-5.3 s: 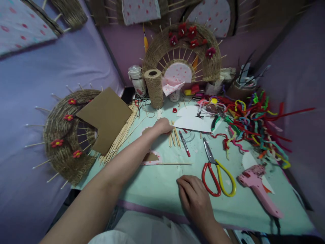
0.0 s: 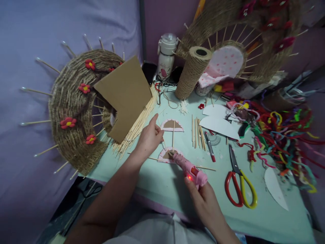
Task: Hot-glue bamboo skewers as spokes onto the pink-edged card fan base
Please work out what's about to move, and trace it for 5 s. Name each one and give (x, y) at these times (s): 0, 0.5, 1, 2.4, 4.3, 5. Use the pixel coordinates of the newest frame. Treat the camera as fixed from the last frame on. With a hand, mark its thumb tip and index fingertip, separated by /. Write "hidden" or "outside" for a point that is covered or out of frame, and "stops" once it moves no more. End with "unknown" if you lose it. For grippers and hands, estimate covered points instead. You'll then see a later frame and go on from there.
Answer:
right hand: (184, 176)/(179, 161) (190, 177)/(181, 169) (184, 174)/(179, 165) (183, 173)/(180, 160) (181, 172)/(177, 157) (183, 175)/(179, 160)

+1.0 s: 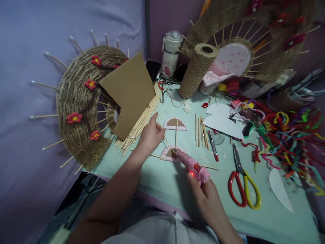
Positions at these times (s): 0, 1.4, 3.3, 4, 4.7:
pink hot glue gun: (192, 166) (192, 165) (190, 164) (192, 167) (197, 171)
left hand: (163, 130)/(158, 113) (163, 131)/(159, 114) (163, 131)/(159, 114) (166, 129)/(162, 113) (167, 131)/(165, 116)
right hand: (188, 172)/(182, 163) (186, 171)/(182, 158) (184, 170)/(180, 155) (186, 173)/(182, 158) (191, 177)/(186, 161)

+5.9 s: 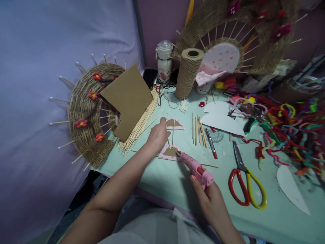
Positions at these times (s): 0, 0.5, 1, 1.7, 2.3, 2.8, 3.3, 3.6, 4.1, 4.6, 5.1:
pink hot glue gun: (197, 169) (198, 171) (198, 170) (203, 173) (205, 175) (227, 183) (267, 187) (287, 189) (286, 194) stops
left hand: (167, 132)/(166, 121) (167, 132)/(167, 123) (167, 133)/(167, 125) (168, 135)/(172, 133) (171, 140)/(172, 144) (165, 135)/(168, 136) (164, 136)/(165, 136) (165, 136)/(166, 134) (164, 135)/(166, 135) (165, 137)/(169, 134) (170, 140)/(171, 142)
right hand: (191, 175)/(187, 165) (192, 176)/(188, 165) (193, 176)/(187, 165) (197, 177)/(191, 164) (200, 179)/(192, 166) (212, 185)/(208, 166) unknown

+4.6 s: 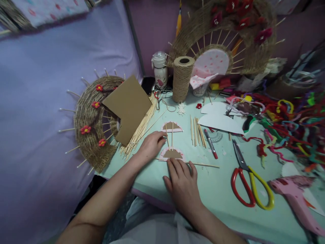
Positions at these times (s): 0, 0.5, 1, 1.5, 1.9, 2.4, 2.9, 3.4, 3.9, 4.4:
left hand: (165, 140)/(168, 137) (169, 142)/(171, 144) (170, 142)/(171, 145) (171, 142)/(170, 145) (170, 142)/(169, 145) (170, 142)/(169, 145) (170, 142)/(169, 145) (169, 142)/(169, 145) (170, 142)/(168, 145) (170, 142)/(171, 143)

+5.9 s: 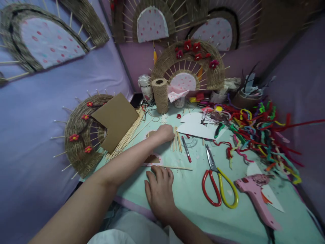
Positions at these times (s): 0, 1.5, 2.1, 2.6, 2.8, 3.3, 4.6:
bunch of short bamboo skewers: (175, 142) (175, 142) (175, 142) (175, 141) (175, 141) (171, 140) (162, 177)
left hand: (173, 134)/(172, 133) (138, 141)/(145, 140) (162, 143)/(163, 143) (168, 136)/(171, 133) (169, 136)/(171, 132) (168, 134)/(167, 124) (164, 178)/(167, 182)
right hand: (146, 180)/(146, 174) (188, 149)/(188, 145) (186, 149)/(185, 147) (184, 151)/(182, 148) (184, 151)/(183, 148) (183, 152)/(182, 149) (157, 164)/(159, 170)

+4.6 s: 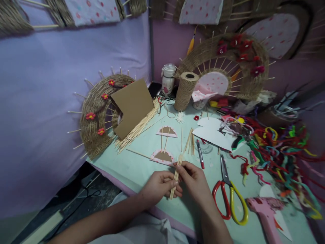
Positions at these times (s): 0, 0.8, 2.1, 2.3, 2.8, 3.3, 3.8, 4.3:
bunch of short bamboo skewers: (176, 177) (168, 171) (156, 169) (157, 169) (159, 188) (146, 153) (148, 118) (150, 116)
left hand: (183, 181)/(179, 183) (173, 173)/(172, 176) (159, 173)/(159, 177) (160, 172)/(161, 177) (158, 183)/(165, 187) (150, 160)/(151, 163) (148, 132)/(146, 136) (148, 129)/(147, 132)
right hand: (176, 164)/(174, 170) (184, 144)/(184, 147) (194, 160)/(191, 153) (193, 160)/(191, 153) (160, 184)/(149, 180) (158, 176)/(156, 164) (173, 182)/(170, 181) (176, 189)/(173, 187)

